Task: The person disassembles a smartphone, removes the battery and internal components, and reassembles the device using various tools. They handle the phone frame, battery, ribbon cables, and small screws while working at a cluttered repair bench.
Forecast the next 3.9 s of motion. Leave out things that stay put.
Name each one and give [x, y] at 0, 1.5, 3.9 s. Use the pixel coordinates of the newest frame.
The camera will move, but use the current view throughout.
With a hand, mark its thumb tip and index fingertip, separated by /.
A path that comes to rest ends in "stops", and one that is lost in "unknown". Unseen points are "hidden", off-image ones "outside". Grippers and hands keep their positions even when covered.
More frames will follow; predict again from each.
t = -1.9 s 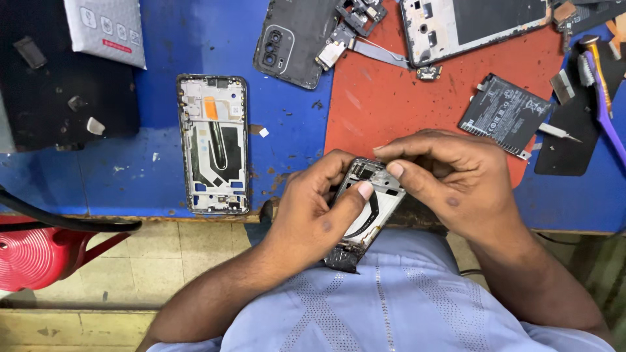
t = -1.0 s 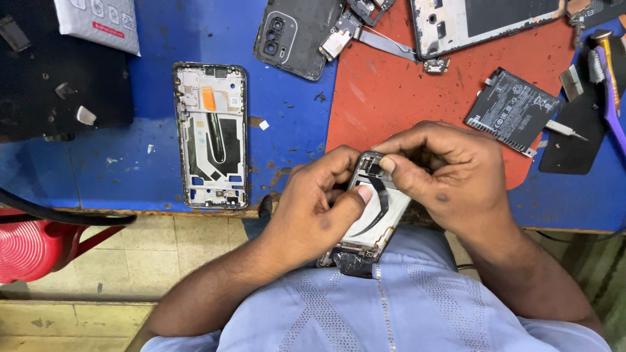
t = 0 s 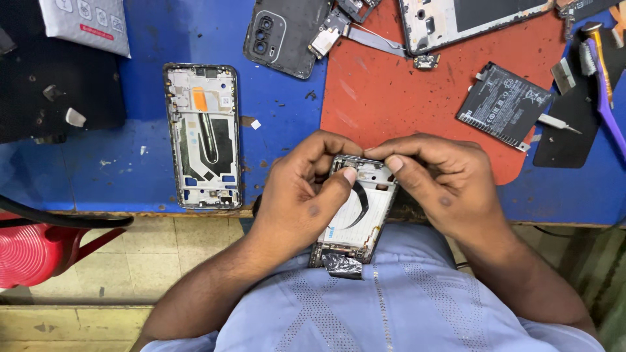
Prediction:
opened phone with white label and black flex cable: [354, 210] [351, 130] [360, 133]
phone battery: [504, 106] [507, 109] [509, 124]
left hand: [351, 172]/[355, 159] [425, 131]/[448, 102] [348, 146]/[362, 121]
right hand: [394, 161]/[377, 153] [483, 137]/[487, 106] unknown

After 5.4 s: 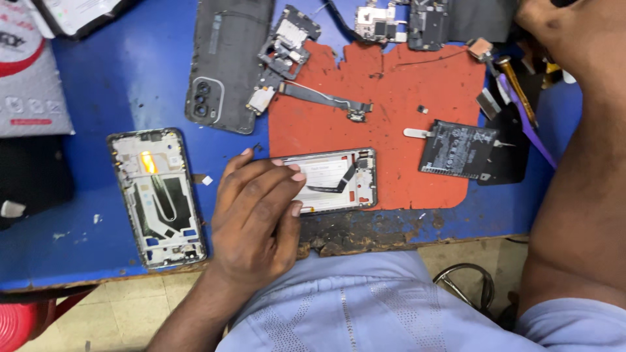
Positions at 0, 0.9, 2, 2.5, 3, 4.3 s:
phone battery: [459, 150] [459, 150] [459, 150] [459, 150] [459, 150] [595, 131]
black and silver plastic board cover: [290, 42] [282, 49] [206, 36] stops
black speaker module with silver plate: [264, 93] [264, 93] [249, 116] [243, 85] [237, 51] [237, 51]
left hand: [295, 197]/[299, 179] [289, 217]/[295, 189] [296, 217]/[298, 189] [293, 215]/[296, 188] [286, 208]/[291, 183] [318, 219]/[308, 173]
right hand: [541, 15]/[540, 22] [295, 72]/[288, 16] [256, 124]/[232, 105] unknown

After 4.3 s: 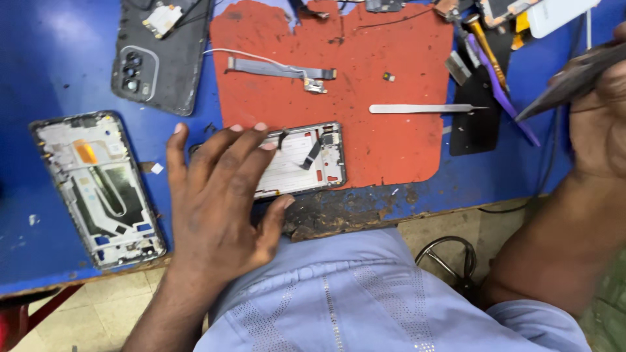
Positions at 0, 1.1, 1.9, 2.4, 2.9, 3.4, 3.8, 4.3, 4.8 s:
silver phone frame with orange tape: [100, 191] [100, 191] [100, 191] [100, 191] [100, 191] [100, 191] [100, 191] [100, 191] [61, 185]
phone battery: [575, 80] [603, 77] [408, 178] [577, 84] [534, 89] [533, 93] stops
thin grey adhesive strip: hidden [554, 125] [370, 204] [64, 158] [11, 202] [23, 218] stops
left hand: [287, 196]/[267, 147] [269, 186]/[254, 153] [375, 235]/[392, 209] [64, 205]/[52, 186] [7, 251]/[6, 227] [11, 251]/[1, 236] [168, 209]/[168, 203] [185, 193]/[186, 182] [120, 190]/[110, 161]
right hand: [609, 74]/[607, 58] outside/[584, 57] [471, 142]/[391, 86] [526, 108]/[577, 43] [503, 102]/[554, 55] [432, 29]/[419, 9] [357, 12]/[351, 8] [371, 1]/outside [371, 0]/outside

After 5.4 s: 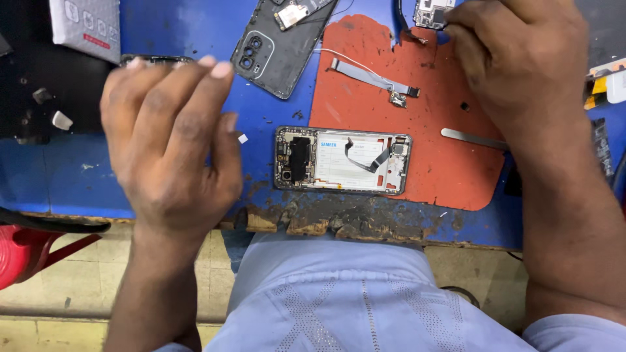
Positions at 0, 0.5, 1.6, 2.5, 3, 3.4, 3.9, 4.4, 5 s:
black board cover with graphite sheet: [510, 29] [510, 29] hidden hidden [548, 47] hidden hidden hidden hidden
left hand: [220, 107]/[222, 72] outside/[325, 4] [381, 72]/[407, 39] [379, 78]/[397, 52] [384, 83]/[396, 63] [378, 82]/[393, 63] [381, 81]/[400, 60] [386, 77]/[405, 57] [382, 82]/[396, 63]
right hand: [454, 56]/[458, 43] [389, 97]/[385, 83] unknown

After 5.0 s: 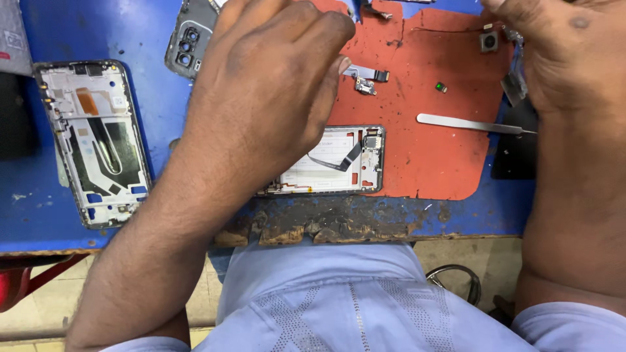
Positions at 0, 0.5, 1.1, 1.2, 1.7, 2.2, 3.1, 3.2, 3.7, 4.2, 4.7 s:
small square metal component: hidden hidden hidden [355, 171] [340, 172] [350, 166] stops
left hand: [325, 68]/[335, 43] [323, 65]/[331, 45] [314, 74]/[319, 56] [310, 78]/[319, 55] [304, 77]/[319, 46] [303, 79]/[320, 48] [303, 79]/[316, 56] [301, 81]/[315, 54] [301, 80]/[316, 60] [300, 83]/[317, 64] [291, 82]/[311, 67]
right hand: [496, 4]/[499, 3] [490, 7]/[483, 18] [435, 135]/[431, 121] [392, 160]/[388, 151] [376, 174]/[364, 162] [388, 167]/[371, 154] [378, 161]/[375, 156] [381, 163]/[369, 153] [383, 163]/[369, 155] [396, 175]/[363, 160] [464, 155]/[455, 141]

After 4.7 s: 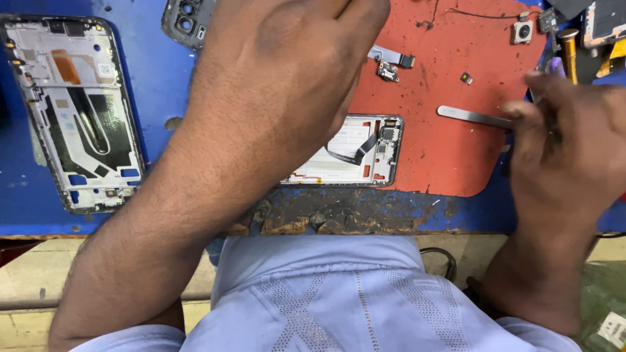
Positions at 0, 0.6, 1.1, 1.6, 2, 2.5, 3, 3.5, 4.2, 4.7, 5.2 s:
small square metal component: [383, 148] [384, 146] [384, 144] [376, 148] [381, 145] [383, 143] [405, 138] [458, 165] [459, 155] [442, 163] [435, 148]
left hand: [320, 43]/[349, 26] [330, 54]/[352, 40] [328, 49]/[351, 34] [348, 113]/[345, 114] [353, 107]/[351, 108] [356, 109]/[353, 109] [355, 106]/[353, 106] [350, 102]/[361, 102] stops
right hand: [488, 145]/[483, 130] [394, 174]/[383, 147] [429, 166]/[407, 143] [396, 180]/[377, 151] [383, 156]/[393, 137] [388, 151]/[390, 134] [422, 137]/[429, 131] [466, 160]/[474, 159] [478, 155]/[460, 144] [443, 161]/[446, 153] [532, 131]/[518, 114]

